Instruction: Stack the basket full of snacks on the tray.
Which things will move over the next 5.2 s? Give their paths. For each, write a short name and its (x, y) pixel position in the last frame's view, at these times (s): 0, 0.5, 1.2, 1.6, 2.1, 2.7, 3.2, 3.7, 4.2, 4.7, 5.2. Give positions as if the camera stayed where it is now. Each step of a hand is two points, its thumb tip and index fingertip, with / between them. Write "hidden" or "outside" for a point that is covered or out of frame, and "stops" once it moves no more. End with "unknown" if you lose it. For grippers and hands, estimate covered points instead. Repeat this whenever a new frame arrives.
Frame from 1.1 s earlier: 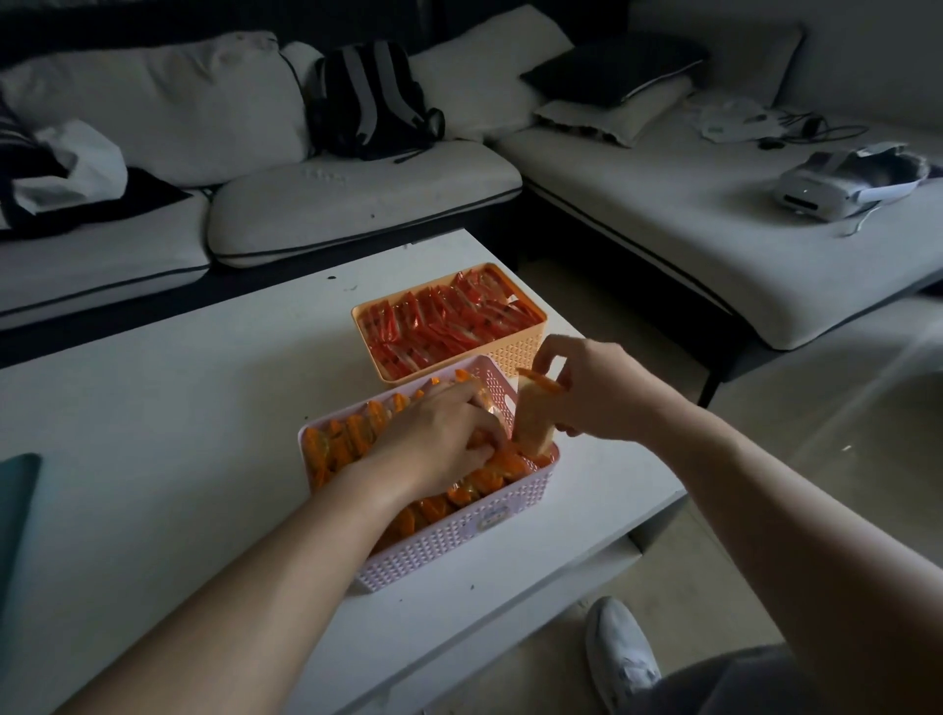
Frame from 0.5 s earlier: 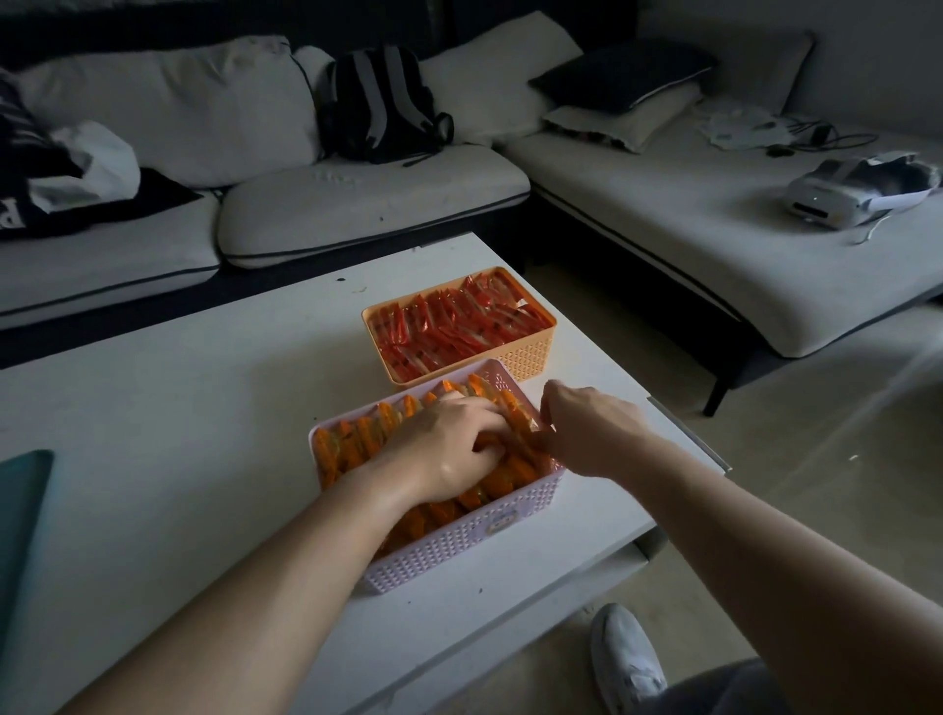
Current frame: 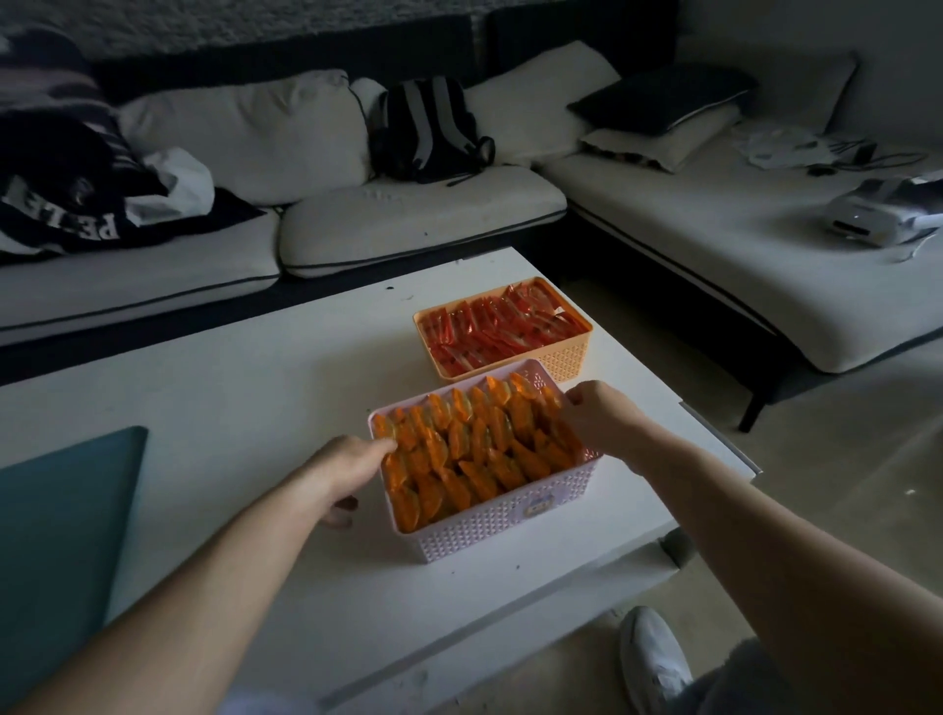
pink basket of orange snacks: (480, 457) (365, 464) (21, 529) outside (12, 495) stops
orange basket of red snacks: (504, 332) (504, 332) (504, 332) (504, 332) (504, 332) (504, 332) (509, 347) (484, 390) (316, 426) (50, 606) (44, 591)
left hand: (395, 441)/(370, 463) (281, 446)/(278, 477) outside outside outside (299, 370)/(307, 364) (441, 362)/(414, 351) (413, 375)/(407, 393) (136, 423)/(148, 448) outside outside
right hand: (559, 397)/(556, 413) (463, 407)/(464, 429) (111, 464)/(105, 480) (63, 470)/(68, 486) (118, 451)/(140, 430) (456, 363)/(452, 369) (567, 343)/(579, 323) (535, 348)/(537, 375) (358, 386)/(368, 425) (9, 589)/(39, 632) (27, 592)/(42, 600)

